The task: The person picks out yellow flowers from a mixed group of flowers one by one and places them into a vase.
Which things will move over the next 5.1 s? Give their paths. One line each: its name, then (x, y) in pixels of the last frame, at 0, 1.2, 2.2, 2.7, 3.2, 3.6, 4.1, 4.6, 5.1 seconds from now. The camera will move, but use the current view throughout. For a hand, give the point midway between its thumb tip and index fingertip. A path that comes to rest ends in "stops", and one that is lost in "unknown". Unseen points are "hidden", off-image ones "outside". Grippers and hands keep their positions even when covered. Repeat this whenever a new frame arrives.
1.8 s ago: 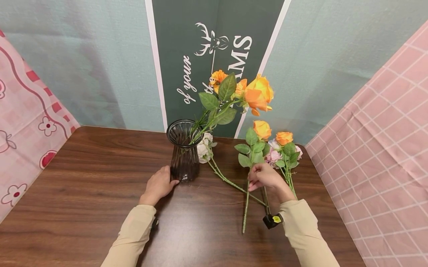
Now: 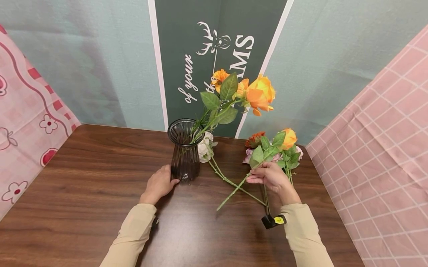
yellow-orange rose with leafy stem: (267, 156) (274, 152) (275, 146) (277, 143) (280, 136) (280, 131) (280, 125) (281, 119) (280, 116)
right hand: (257, 173) (262, 166) (262, 158) (261, 153) (264, 146) (264, 140) (262, 133) (261, 127) (255, 124)

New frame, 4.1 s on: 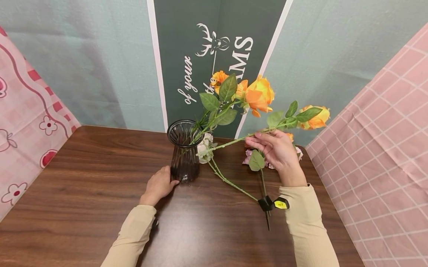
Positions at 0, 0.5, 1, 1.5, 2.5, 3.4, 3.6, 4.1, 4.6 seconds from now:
yellow-orange rose with leafy stem: (280, 126) (281, 120) (279, 117) (279, 114) (269, 108) (259, 104) (257, 104) (251, 105) (248, 104)
right hand: (261, 133) (260, 128) (254, 125) (249, 122) (236, 120) (226, 126) (225, 127) (219, 124) (215, 129)

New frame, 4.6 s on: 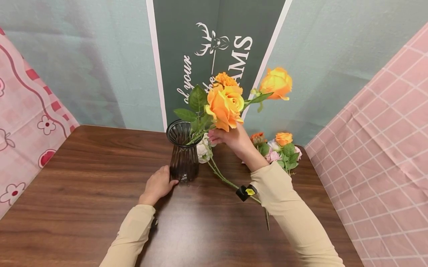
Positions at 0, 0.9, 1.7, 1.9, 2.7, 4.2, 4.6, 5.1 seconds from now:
yellow-orange rose with leafy stem: (247, 103) (236, 106) (231, 109) (230, 110) (225, 112) (222, 117) stops
right hand: (214, 128) (213, 131) (209, 136) (209, 137) (214, 140) (240, 148) (249, 152) (261, 161)

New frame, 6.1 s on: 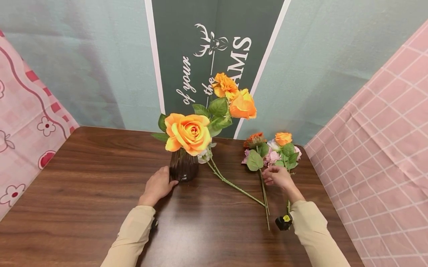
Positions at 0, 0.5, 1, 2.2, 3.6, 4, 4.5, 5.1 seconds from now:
red-orange sunflower with stem: (259, 168) (259, 168) (259, 169) (257, 168) (258, 164) (259, 163) (263, 162) (266, 162)

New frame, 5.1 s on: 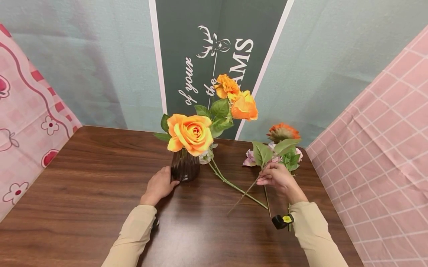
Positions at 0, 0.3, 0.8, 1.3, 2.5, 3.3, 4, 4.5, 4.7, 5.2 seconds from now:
red-orange sunflower with stem: (267, 163) (270, 162) (274, 159) (277, 157) (278, 150) (277, 142) (279, 134) (282, 129) (282, 128) (282, 123)
right hand: (267, 175) (268, 173) (268, 171) (268, 168) (269, 159) (269, 151) (267, 141) (268, 134) (268, 132) (266, 129)

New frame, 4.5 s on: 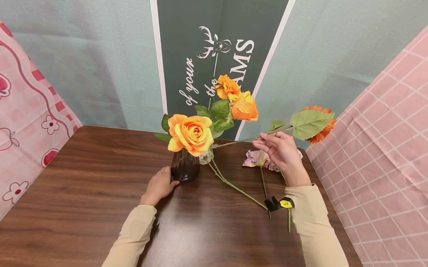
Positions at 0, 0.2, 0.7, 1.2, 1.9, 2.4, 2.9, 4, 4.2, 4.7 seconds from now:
red-orange sunflower with stem: (282, 130) (282, 128) (283, 124) (282, 121) (281, 116) (278, 113) (276, 111) (269, 106) (268, 106) (265, 105)
right hand: (268, 135) (268, 133) (266, 130) (262, 127) (258, 124) (254, 124) (251, 124) (240, 120) stops

